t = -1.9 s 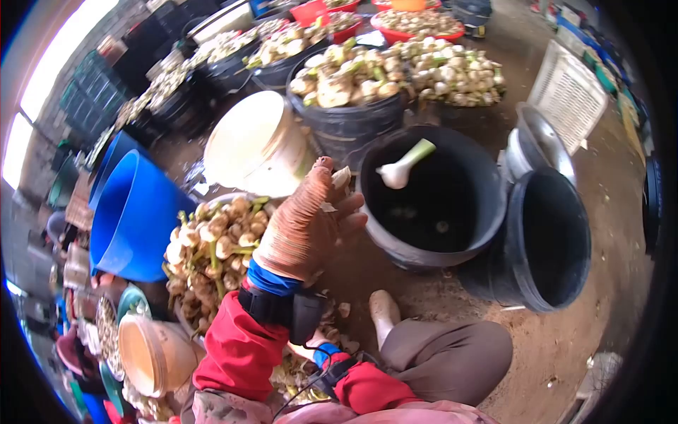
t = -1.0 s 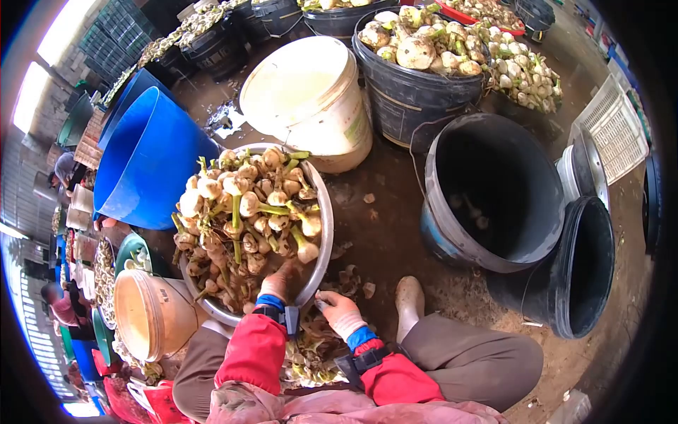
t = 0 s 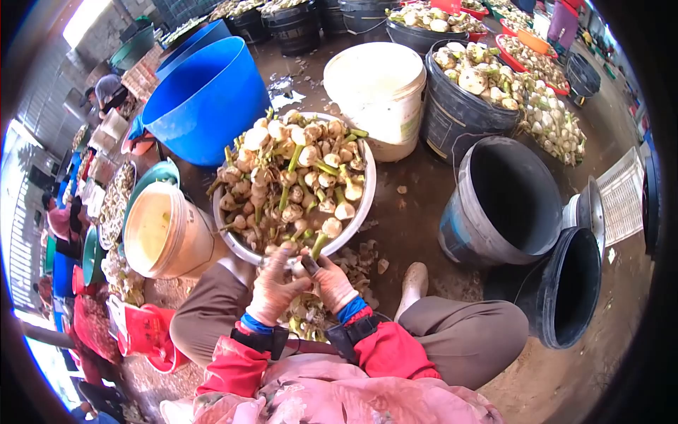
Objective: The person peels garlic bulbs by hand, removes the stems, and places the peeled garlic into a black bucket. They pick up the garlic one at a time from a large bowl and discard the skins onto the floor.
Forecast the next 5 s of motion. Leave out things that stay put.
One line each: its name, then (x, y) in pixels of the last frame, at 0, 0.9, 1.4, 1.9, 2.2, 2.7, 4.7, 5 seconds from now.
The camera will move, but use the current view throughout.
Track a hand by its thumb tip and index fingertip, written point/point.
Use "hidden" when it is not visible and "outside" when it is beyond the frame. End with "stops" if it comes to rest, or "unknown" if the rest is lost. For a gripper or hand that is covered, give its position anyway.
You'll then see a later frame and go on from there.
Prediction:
garlic bulb with green stem: (304, 266) (299, 277) (297, 277) (297, 281) (304, 279) (296, 287) hidden hidden
small knife: (310, 266) (316, 274) (315, 273) (315, 270) (327, 265) (317, 270) (341, 258) (342, 258)
left hand: (307, 278)/(289, 248) (307, 290)/(294, 264) (304, 286)/(299, 267) (308, 290)/(280, 255) (284, 273)/(299, 268) (287, 267)/(290, 261) (352, 203)/(356, 192) (342, 216)/(345, 206)
right hand: (304, 261)/(300, 254) (310, 274)/(304, 256) (312, 274)/(304, 256) (312, 275)/(307, 254) (321, 266)/(315, 249) (312, 270)/(310, 256) (338, 255)/(339, 248) (340, 262)/(340, 249)

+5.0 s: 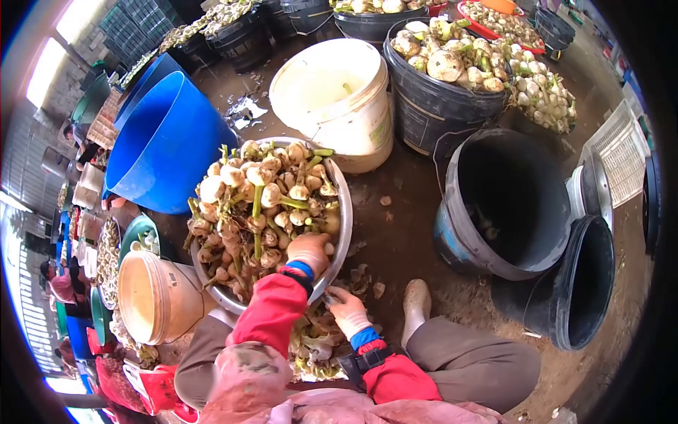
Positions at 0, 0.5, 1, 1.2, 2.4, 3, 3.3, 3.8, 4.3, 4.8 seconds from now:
garlic bulb with green stem: (327, 249) (283, 342) (264, 360) (261, 355) (268, 358) (274, 371) (277, 361) (259, 369) (271, 284) hidden
small knife: (331, 299) (305, 316) (307, 329) (303, 324) (295, 335) (295, 337) (294, 337) (307, 325) (318, 314) (327, 305)
left hand: (322, 254)/(323, 241) (300, 339)/(282, 309) (249, 339)/(265, 321) (248, 332)/(263, 316) (281, 334)/(267, 325) (275, 362)/(262, 349) (281, 352)/(273, 340) (250, 364)/(245, 345) (248, 287)/(261, 277) (331, 216)/(329, 221)
right hand: (329, 303)/(327, 289) (298, 315)/(296, 297) (308, 334)/(290, 309) (298, 326)/(290, 307) (288, 337)/(280, 319) (326, 307)/(324, 297) (294, 336)/(283, 320) (313, 331)/(309, 322) (315, 331)/(308, 321) (324, 304)/(321, 298)

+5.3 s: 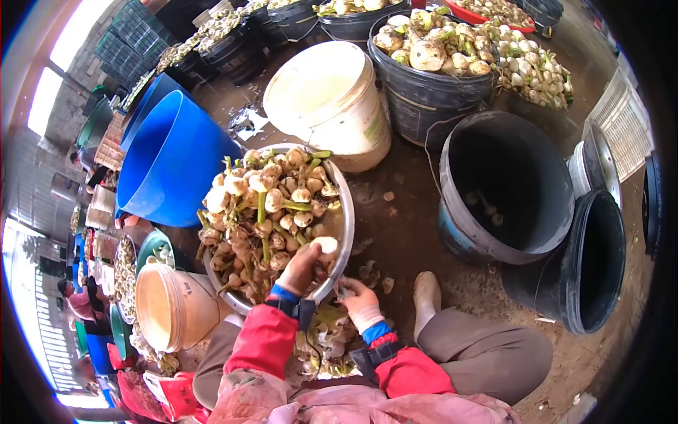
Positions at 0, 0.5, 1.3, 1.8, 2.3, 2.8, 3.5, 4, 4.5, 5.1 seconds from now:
garlic bulb with green stem: (325, 246) (293, 331) (282, 334) (286, 336) (278, 326) (292, 353) (286, 340) (271, 333) (270, 150) hidden
small knife: (343, 291) (309, 320) (309, 327) (307, 327) (320, 316) (330, 307) (314, 316) hidden hidden (328, 306)
left hand: (318, 246)/(331, 248) (294, 339)/(288, 320) (262, 334)/(272, 322) (262, 348)/(280, 323) (294, 341)/(263, 315) (271, 355)/(281, 339) (261, 339)/(271, 334) (245, 342)/(257, 335) (230, 187)/(256, 170) (315, 258)/(315, 248)
right hand: (338, 290)/(336, 282) (302, 319)/(299, 308) (305, 328)/(295, 314) (298, 327)/(295, 314) (291, 338)/(286, 329) (324, 309)/(322, 299) (305, 319)/(303, 306) (324, 323)/(314, 313) (318, 323)/(309, 312) (327, 308)/(322, 301)

